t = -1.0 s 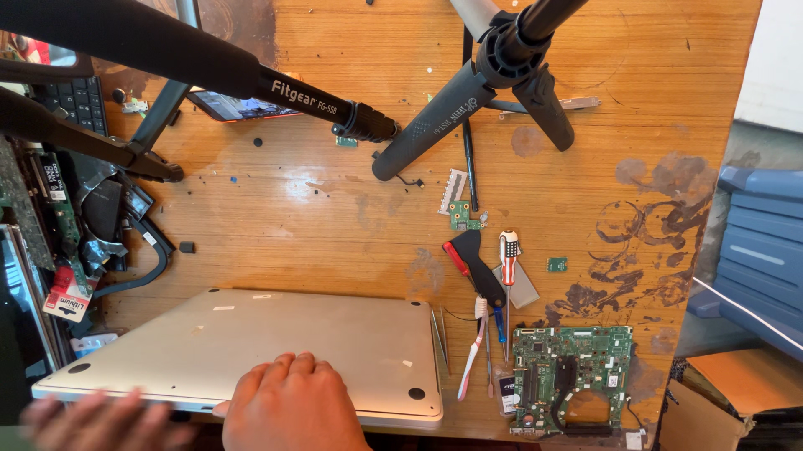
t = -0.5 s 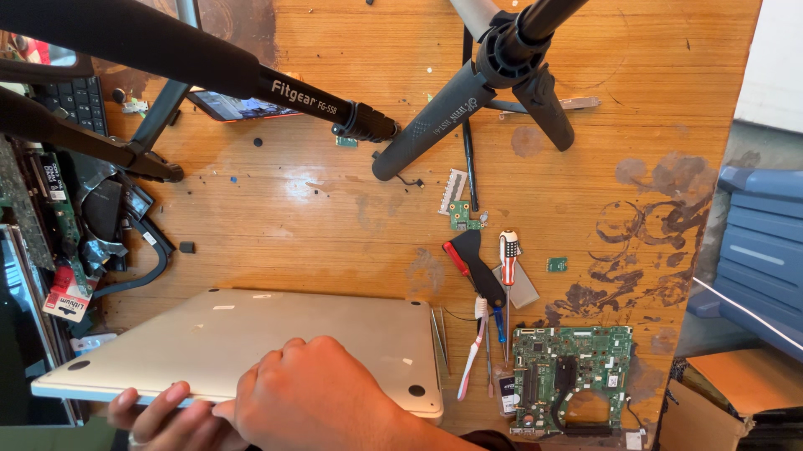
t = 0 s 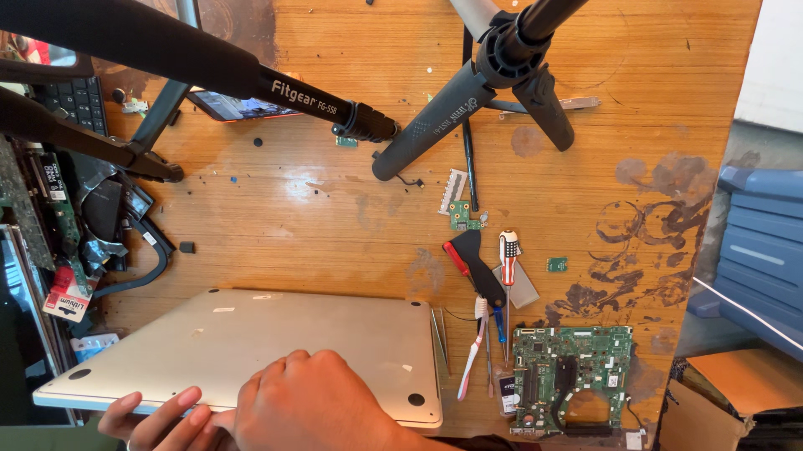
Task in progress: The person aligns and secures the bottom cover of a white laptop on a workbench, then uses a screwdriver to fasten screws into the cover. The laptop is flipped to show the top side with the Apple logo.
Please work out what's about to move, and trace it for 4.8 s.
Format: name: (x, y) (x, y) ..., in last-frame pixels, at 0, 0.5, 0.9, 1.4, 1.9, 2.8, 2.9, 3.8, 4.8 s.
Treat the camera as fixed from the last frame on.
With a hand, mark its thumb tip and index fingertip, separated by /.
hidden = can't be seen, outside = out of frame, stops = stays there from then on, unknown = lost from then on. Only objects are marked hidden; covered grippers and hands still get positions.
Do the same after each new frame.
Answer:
silver Apple laptop: (257, 352) (258, 354) (257, 355) (258, 350) (258, 352) (280, 331) (291, 312) (281, 348) (297, 314)
left hand: (231, 429)/(214, 423) (222, 430)/(209, 428) (225, 428)/(203, 426) (170, 410)/(156, 375) (148, 378)/(159, 328) (184, 352)/(192, 326) (176, 336)/(198, 291) (155, 356)/(183, 305) (185, 324)/(200, 285)
right hand: (242, 423)/(283, 390) (263, 423)/(285, 393) (240, 436)/(280, 424) (227, 422)/(285, 373) (382, 431)/(376, 384) (400, 357)/(403, 347) (406, 328)/(398, 319) (417, 398)/(405, 365) (405, 349)/(399, 301)

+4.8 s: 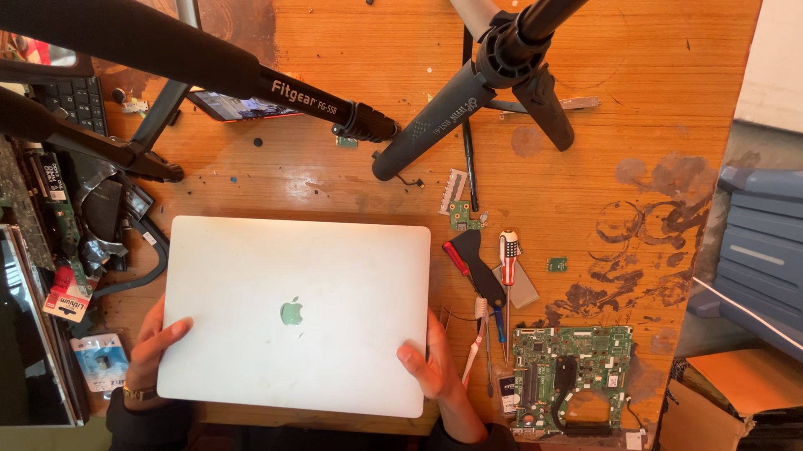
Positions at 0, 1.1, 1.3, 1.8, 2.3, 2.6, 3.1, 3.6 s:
silver Apple laptop: (295, 314) (303, 309) (303, 308) (295, 302) (298, 297) (299, 297) (297, 302) (286, 298)
left hand: (183, 325)/(199, 286) (194, 316)/(208, 280) (194, 312)/(209, 278) (190, 311)/(203, 273) (193, 307)/(206, 271) (194, 308)/(206, 271) (191, 314)/(203, 277) (187, 318)/(190, 281)
right hand: (404, 350)/(397, 302) (409, 343)/(404, 296) (405, 342)/(400, 295) (399, 333)/(396, 290) (400, 328)/(395, 281) (404, 329)/(398, 280) (400, 331)/(395, 283) (386, 320)/(388, 284)

